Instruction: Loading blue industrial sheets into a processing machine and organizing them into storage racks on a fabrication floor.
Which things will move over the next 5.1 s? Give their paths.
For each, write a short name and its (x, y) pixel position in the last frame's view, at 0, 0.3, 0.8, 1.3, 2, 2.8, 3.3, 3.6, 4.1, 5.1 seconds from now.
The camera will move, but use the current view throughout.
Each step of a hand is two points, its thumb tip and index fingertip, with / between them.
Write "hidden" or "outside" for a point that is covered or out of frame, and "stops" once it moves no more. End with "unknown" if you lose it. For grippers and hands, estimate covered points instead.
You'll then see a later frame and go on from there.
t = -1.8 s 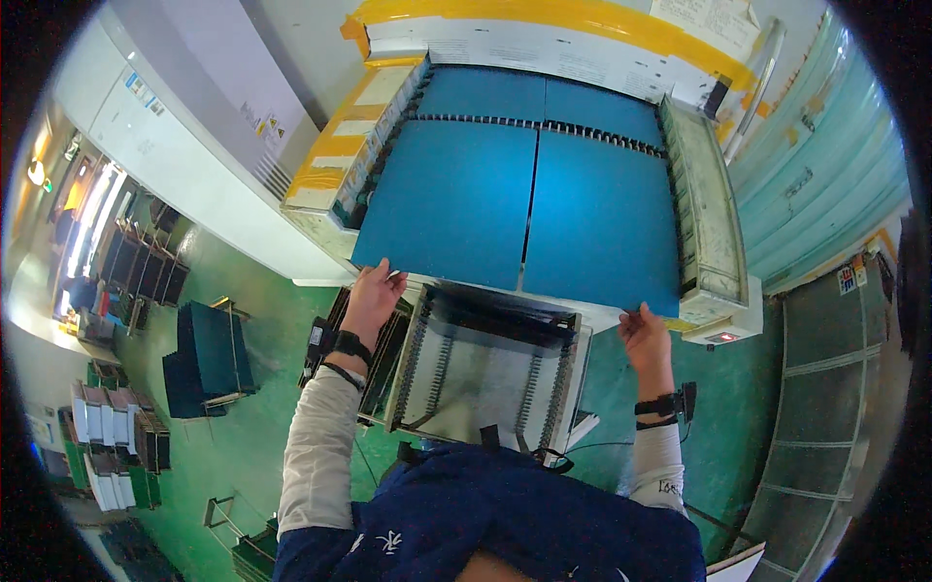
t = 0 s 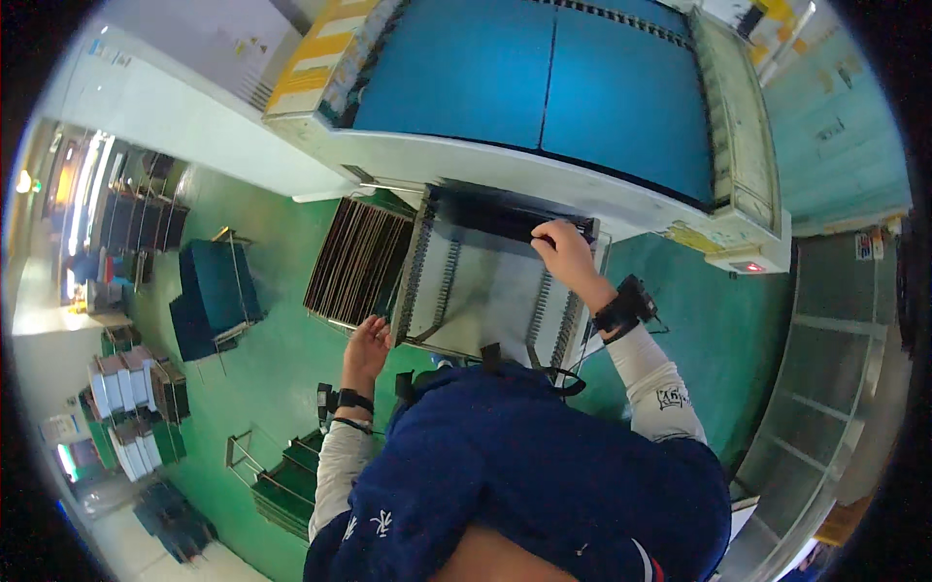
blue sheet: hidden hidden (489, 223) (487, 234) (522, 191) (439, 231) (404, 246) (423, 206) (422, 189) (435, 153)
blue sheet: hidden hidden (492, 218) (490, 228) (533, 189) (477, 213) (539, 218) (595, 215) (612, 217) (623, 203)
left hand: (365, 323)/(374, 317) (369, 340)/(377, 334) (377, 345)/(385, 338) (379, 346)/(385, 342) (395, 316)/(405, 310) (373, 313)/(389, 305) (361, 313)/(374, 309) (355, 289)/(363, 284) (339, 273)/(349, 260) (344, 239)/(352, 234)
right hand: (537, 242)/(540, 233) (529, 257)/(524, 237) (537, 248)/(542, 244) (539, 239)/(547, 238) (615, 209)/(630, 220) (548, 256)/(537, 253) (603, 261)/(587, 255) (638, 291)/(624, 284) (655, 337)/(649, 332) (638, 294)/(629, 295)

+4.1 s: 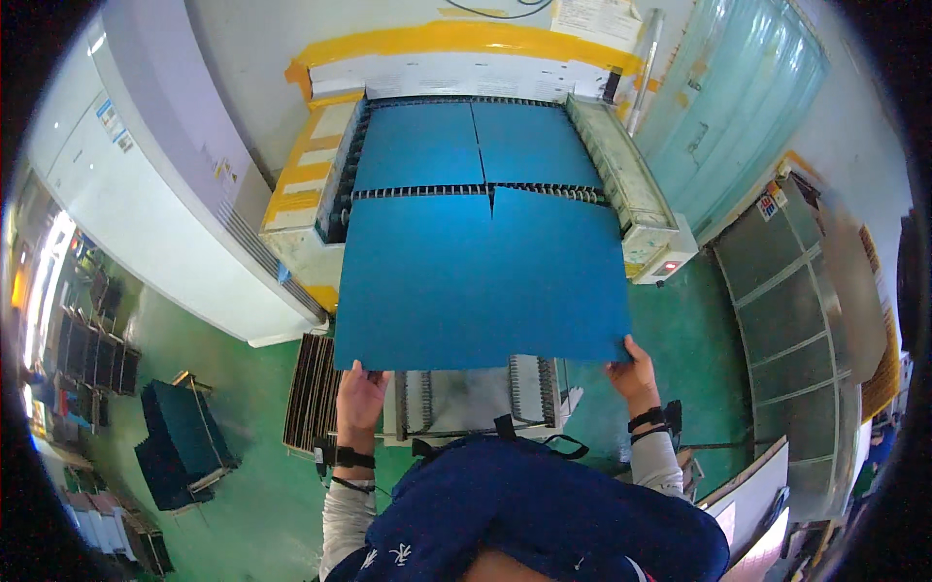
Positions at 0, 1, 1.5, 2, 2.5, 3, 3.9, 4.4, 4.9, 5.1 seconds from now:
blue sheet: (419, 279) (420, 253) (422, 245) (423, 238) (424, 232) (416, 229) (417, 222) (419, 215) (423, 209) (425, 204)
blue sheet: (559, 271) (568, 254) (566, 245) (566, 239) (565, 232) (566, 221) (565, 222) (563, 218) (561, 208) (560, 206)
left hand: (358, 364)/(364, 352) (355, 335)/(362, 329) (356, 328)/(361, 322) (354, 321)/(358, 315) (357, 311)/(360, 308) (347, 303)/(356, 299) (345, 291)/(356, 285) (345, 290)/(358, 285) (353, 292)/(362, 282) (358, 292)/(367, 280)
right hand: (625, 341)/(619, 342) (599, 315)/(593, 319) (593, 307)/(589, 301) (592, 297)/(586, 296) (589, 291)/(584, 289) (581, 287)/(577, 287) (579, 273)/(573, 273) (574, 271)/(569, 275) (577, 263)/(573, 267) (577, 260)/(573, 265)

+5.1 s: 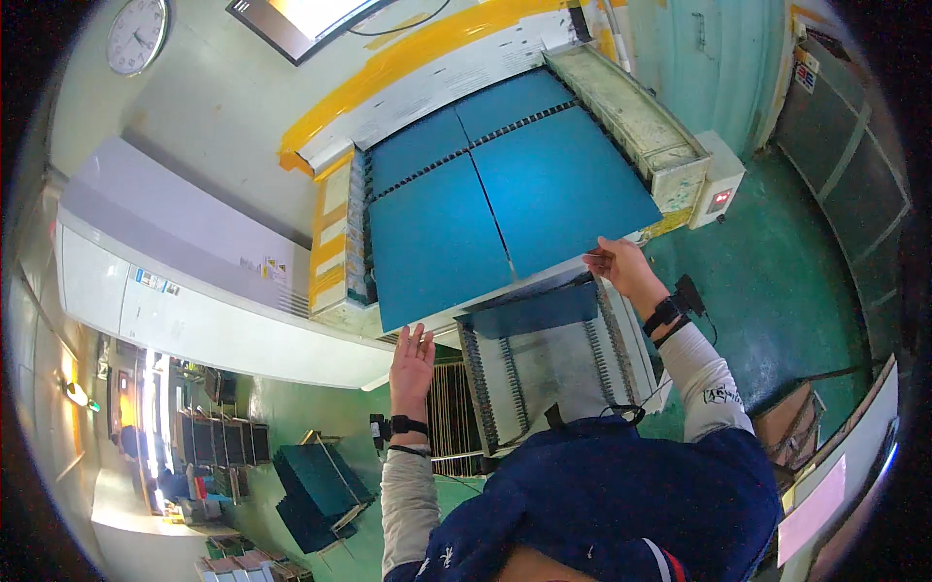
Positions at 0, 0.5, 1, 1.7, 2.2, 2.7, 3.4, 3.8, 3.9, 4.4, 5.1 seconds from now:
blue sheet: (435, 239) (408, 218) stops
blue sheet: (561, 188) (557, 181) (490, 148) stops
blue sheet: (534, 310) (534, 310) (534, 310) (518, 320) (520, 318) (509, 307) (514, 262) (544, 305) (548, 295) (540, 292) (518, 287)
left hand: (401, 342)/(409, 327) (434, 374)/(442, 362) (499, 445)/(505, 444) (550, 455)/(550, 448) (542, 458)/(543, 452) (534, 446)/(534, 439) (430, 421)/(438, 415) (477, 420)/(480, 418) (491, 427)/(493, 428) (501, 435)/(497, 427) (497, 435)/(496, 428)
right hand: (603, 237)/(602, 243) (601, 231)/(597, 239) (583, 242)/(581, 253) (524, 310)/(527, 302) (527, 307)/(530, 300) (527, 287)/(530, 278) (600, 287)/(593, 282) (618, 336)/(612, 335) (618, 339)/(611, 338) (594, 338)/(590, 339) (569, 330)/(564, 336)

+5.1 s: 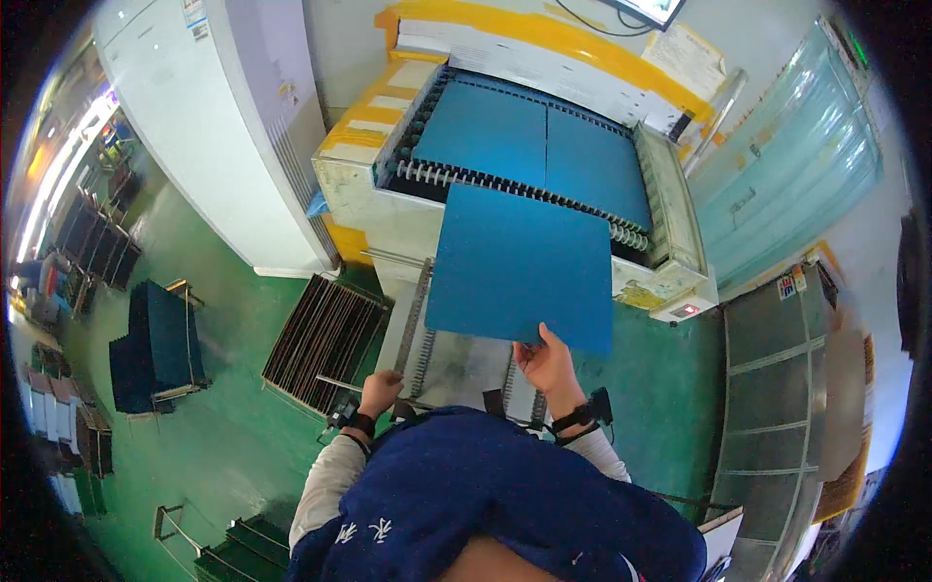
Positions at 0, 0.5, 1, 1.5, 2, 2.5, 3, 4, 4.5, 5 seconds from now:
blue sheet: (523, 266) (531, 254) (536, 247) (538, 239) (539, 229) (541, 223) (542, 215) (542, 204) stops
right hand: (545, 326)/(534, 329) (544, 316)/(532, 318) (545, 308)/(534, 310) (544, 296)/(535, 302) (546, 285)/(538, 292) (545, 277)/(538, 283) (545, 268)/(539, 273) (545, 255)/(539, 260) (545, 252)/(538, 256) (544, 247)/(539, 251)

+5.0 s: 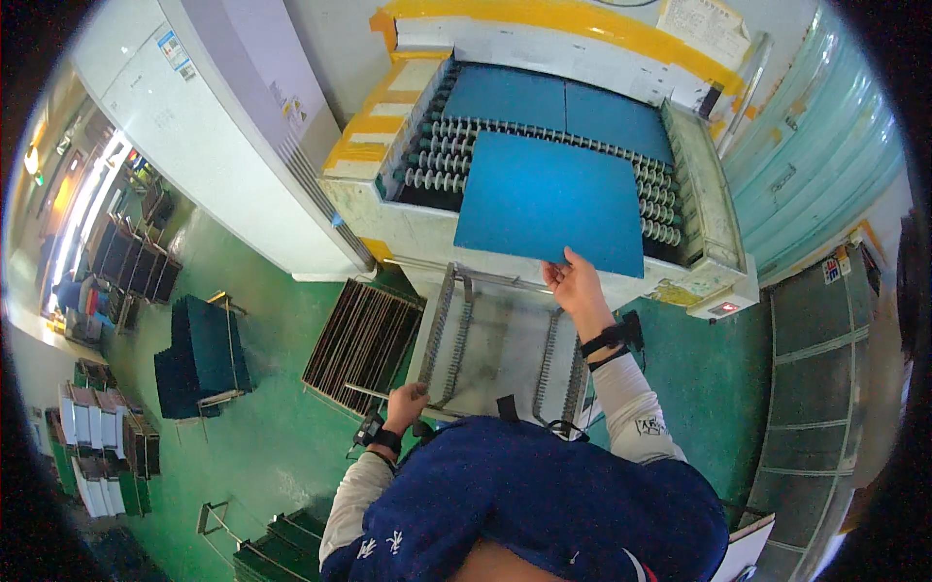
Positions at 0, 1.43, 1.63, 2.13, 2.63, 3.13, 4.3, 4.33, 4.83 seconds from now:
blue sheet: (552, 201) (503, 180) (503, 180) (503, 180) (503, 180) (503, 180) hidden hidden hidden
slotted metal rack: (505, 349) (497, 356) (498, 355) (496, 356) (495, 356) (503, 356) (419, 394) (406, 398) (280, 482)
left hand: (427, 397)/(424, 389) (486, 425)/(484, 443) (483, 427)/(494, 443) (489, 432)/(482, 445) (488, 431)/(488, 446) (430, 365)/(417, 361) (378, 452)/(364, 438) (367, 461)/(352, 447) (299, 554)/(280, 552)
right hand: (567, 249)/(562, 252) (512, 283)/(519, 291) (513, 284)/(522, 290) (516, 290)/(522, 291) (523, 290)/(517, 288) (571, 318)/(569, 312) (507, 361)/(510, 363) (494, 363)/(499, 364) (306, 395)/(314, 400)

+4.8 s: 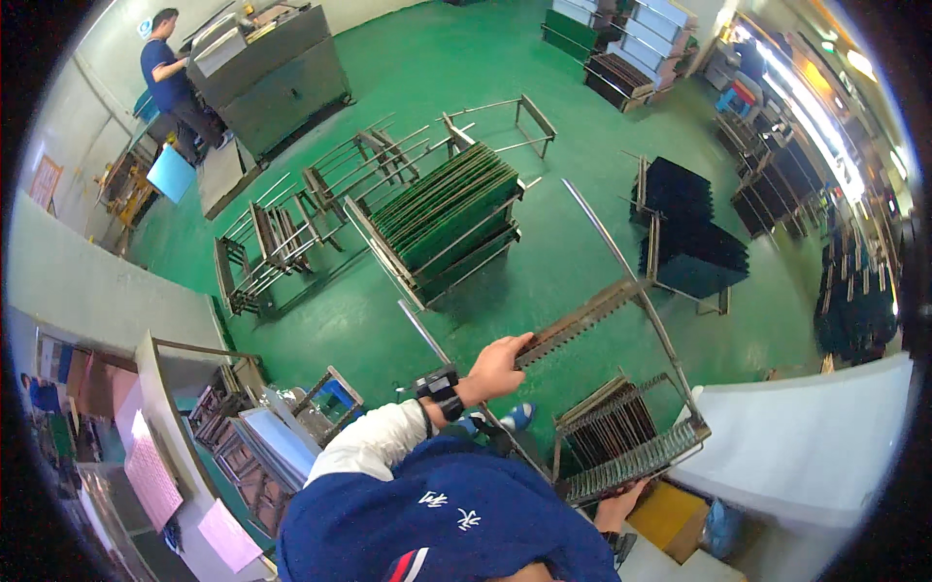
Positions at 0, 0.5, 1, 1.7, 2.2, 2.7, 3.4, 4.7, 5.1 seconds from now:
slotted metal rack: (597, 386) (587, 268) (534, 222) (315, 209) (250, 227) (239, 225) (257, 238) (258, 251) (258, 251)
left hand: (518, 369)/(531, 336) (511, 278)/(502, 238) (457, 241)/(439, 207) (246, 276)/(232, 259) (205, 282)/(198, 277) (198, 266)/(194, 263) (219, 268)/(219, 271) (242, 271)/(244, 274) (235, 274)/(239, 273)
right hand: (648, 478)/(635, 467) (693, 325)/(682, 331) (666, 253)/(652, 255) (420, 153)/(416, 173) (303, 147)/(307, 163) (272, 154)/(276, 166) (278, 185)/(278, 193) (289, 234)/(296, 235) (307, 266)/(313, 273)

